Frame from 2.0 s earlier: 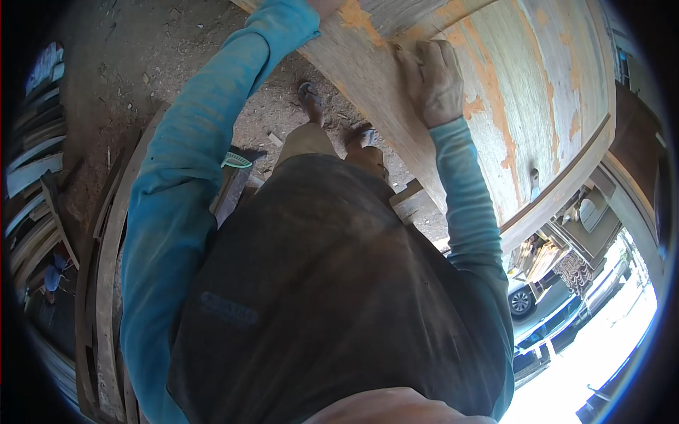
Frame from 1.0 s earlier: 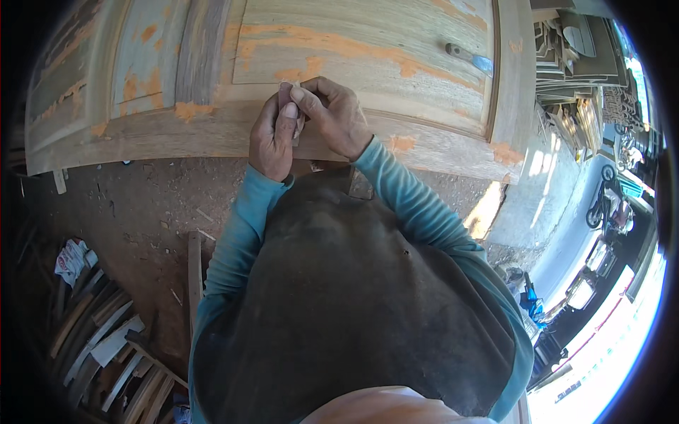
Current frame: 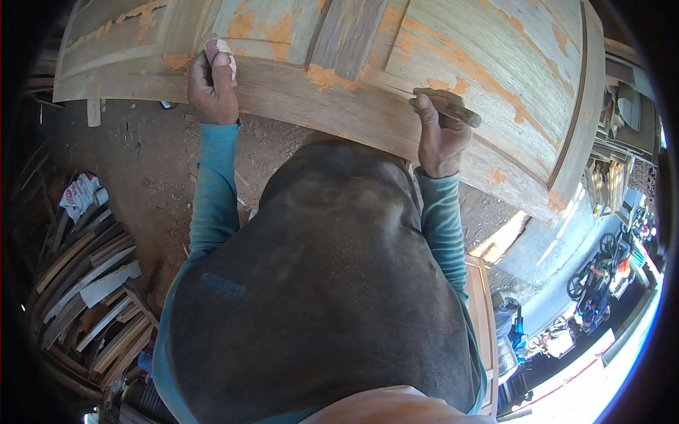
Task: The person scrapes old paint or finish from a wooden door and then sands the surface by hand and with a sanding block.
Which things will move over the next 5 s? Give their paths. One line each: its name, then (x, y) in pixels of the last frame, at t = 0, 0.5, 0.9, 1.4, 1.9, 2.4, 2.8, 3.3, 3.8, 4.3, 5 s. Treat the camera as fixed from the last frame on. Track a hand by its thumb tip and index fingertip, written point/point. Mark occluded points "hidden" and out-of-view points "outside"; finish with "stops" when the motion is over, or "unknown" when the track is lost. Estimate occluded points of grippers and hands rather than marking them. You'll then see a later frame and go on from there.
wooden-handled putty knife: (443, 104) (390, 113) (371, 108) (389, 114) (386, 118) (377, 118) (368, 114) (373, 117) (361, 107) (371, 119) (364, 119)
folded reddish sandpaper: (220, 59) (205, 61) (208, 62) (212, 60) (219, 63) (225, 71) (225, 69) stops
left hand: (220, 57)/(218, 47) (204, 63)/(203, 53) (209, 64)/(205, 53) (213, 66)/(207, 56) (220, 69)/(213, 59) (228, 81)/(219, 68) (229, 78)/(218, 67) (228, 78)/(215, 66) (229, 77)/(217, 65) (229, 76)/(218, 66) (226, 71)/(218, 63)
right hand: (418, 97)/(420, 97) (381, 105)/(383, 100) (373, 109)/(372, 95) (377, 107)/(379, 104) (377, 103)/(382, 104) (375, 102)/(376, 104) (369, 102)/(364, 103) (379, 105)/(377, 102) (362, 100)/(359, 98) (375, 108)/(373, 106) (365, 111)/(360, 111)

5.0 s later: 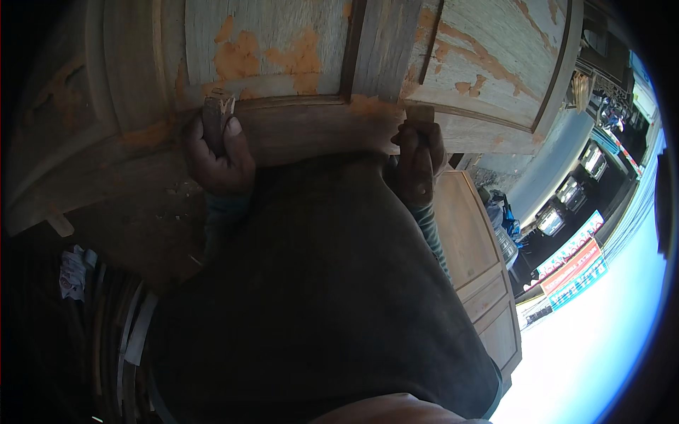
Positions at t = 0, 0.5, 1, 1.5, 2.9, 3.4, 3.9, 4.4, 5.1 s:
wooden-handled putty knife: (421, 152) (427, 153) (401, 138) (388, 120) (394, 124) (391, 125) (385, 135) (394, 137) (395, 127)
folded reddish sandpaper: (217, 113) (213, 111) (208, 108) (208, 107) (211, 107) (220, 103) (229, 102) (233, 103) (226, 104)
left hand: (229, 122)/(205, 111) (227, 116)/(203, 105) (222, 108)/(197, 104) (215, 108)/(190, 102) (222, 103)/(195, 103) (235, 103)/(208, 98) (237, 109)/(215, 98) (248, 108)/(217, 99) (238, 110)/(213, 101)
right hand: (410, 133)/(405, 134) (407, 134)/(400, 131) (382, 114)/(377, 95) (362, 99)/(356, 95) (363, 97)/(336, 91) (366, 104)/(357, 84) (365, 100)/(357, 86) (372, 108)/(363, 85) (368, 104)/(347, 89)

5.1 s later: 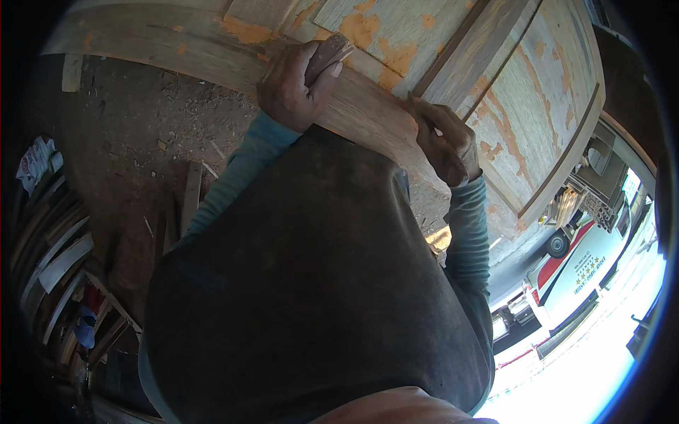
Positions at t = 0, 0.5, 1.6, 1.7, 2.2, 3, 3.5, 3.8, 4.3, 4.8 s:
wooden-handled putty knife: (439, 145) (431, 138) (424, 144) (426, 142) (441, 140) (445, 125) (346, 82) (323, 58) (321, 56) (358, 23)
folded reddish sandpaper: (329, 56) (329, 58) (332, 62) (330, 61) (331, 60) (191, 17) (204, 11) (206, 13) (212, 12) (215, 11)
left hand: (334, 67)/(322, 47) (332, 65)/(325, 46) (339, 72)/(326, 51) (338, 74)/(324, 51) (335, 70)/(326, 48) (199, 18)/(190, 8) (211, 15)/(197, 10) (216, 13)/(200, 8) (221, 16)/(202, 7) (223, 15)/(206, 4)
right hand: (425, 121)/(418, 100) (423, 109)/(426, 92) (416, 119)/(416, 98) (415, 118)/(409, 98) (428, 113)/(432, 93) (436, 99)/(442, 80) (327, 67)/(319, 42) (309, 55)/(297, 37) (304, 59)/(289, 37) (312, 32)/(307, 19)

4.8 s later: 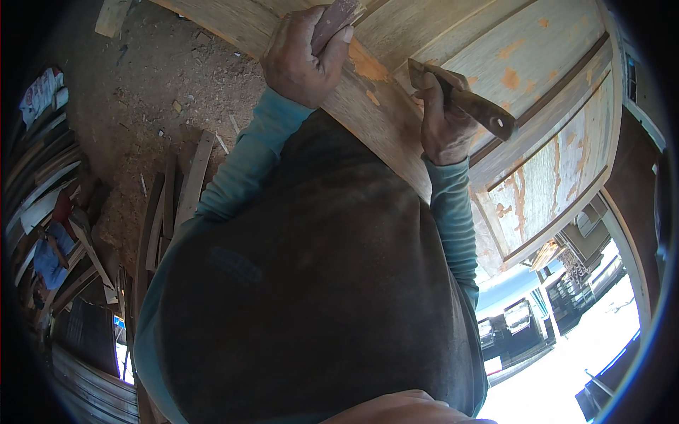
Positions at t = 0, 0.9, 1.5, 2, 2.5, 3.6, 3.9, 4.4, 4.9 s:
wooden-handled putty knife: (462, 99) (419, 121) (447, 104) (398, 93) (452, 131) (514, 167) (514, 162) (519, 121) (462, 80)
folded reddish sandpaper: (337, 21) (335, 20) (339, 22) (335, 20) (323, 18) (328, 17) (323, 21) (332, 18) (329, 18)
left hand: (345, 30)/(331, 8) (346, 30)/(329, 8) (351, 28)/(335, 9) (343, 26)/(329, 7) (328, 25)/(316, 7) (337, 24)/(320, 6) (329, 26)/(315, 12) (338, 26)/(327, 8) (334, 26)/(323, 8)
right hand: (419, 85)/(419, 70) (407, 112)/(399, 82) (409, 91)/(410, 79) (398, 95)/(395, 82) (439, 109)/(446, 98) (507, 144)/(506, 136) (510, 137)/(512, 130) (512, 111)/(509, 109) (450, 84)/(460, 83)

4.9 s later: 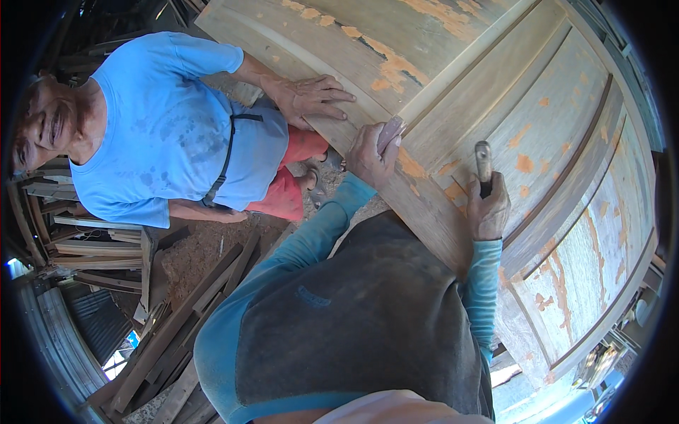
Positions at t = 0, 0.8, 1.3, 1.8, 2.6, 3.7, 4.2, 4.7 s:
wooden-handled putty knife: (485, 175) (469, 176) stops
right hand: (475, 179)/(484, 179) (469, 189)/(479, 178) (469, 192)/(479, 179) (470, 190)/(479, 179) stops

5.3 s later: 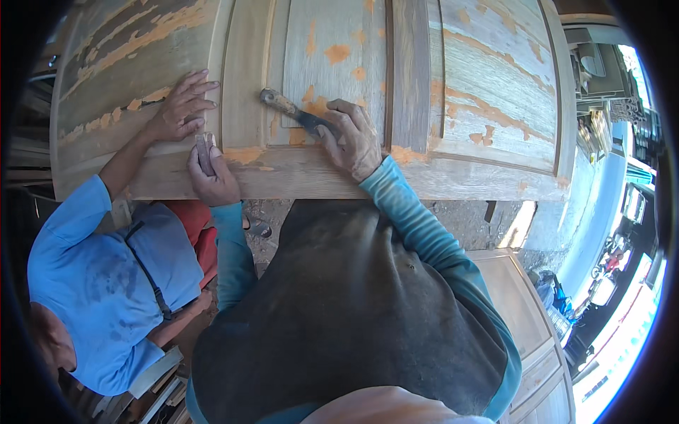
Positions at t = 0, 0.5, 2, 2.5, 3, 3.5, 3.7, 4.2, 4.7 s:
folded reddish sandpaper: (205, 151) (385, 147) (444, 107) (439, 38) (439, 49) (434, 88) (431, 104) stops
left hand: (212, 150)/(197, 146) (384, 155)/(380, 137) (205, 16)/(187, 15) (209, 29)/(184, 24) (207, 32)/(182, 26) (210, 27)/(184, 21) (205, 33)/(177, 29) (201, 35)/(174, 32) (204, 30)/(178, 24)
right hand: (324, 129)/(328, 112) (380, 162)/(388, 132) (439, 108)/(450, 102) (434, 36)/(442, 41) (435, 49)/(440, 51) (436, 32)/(442, 34) (430, 102)/(434, 98) (430, 97)/(435, 92) (431, 103)/(435, 100)

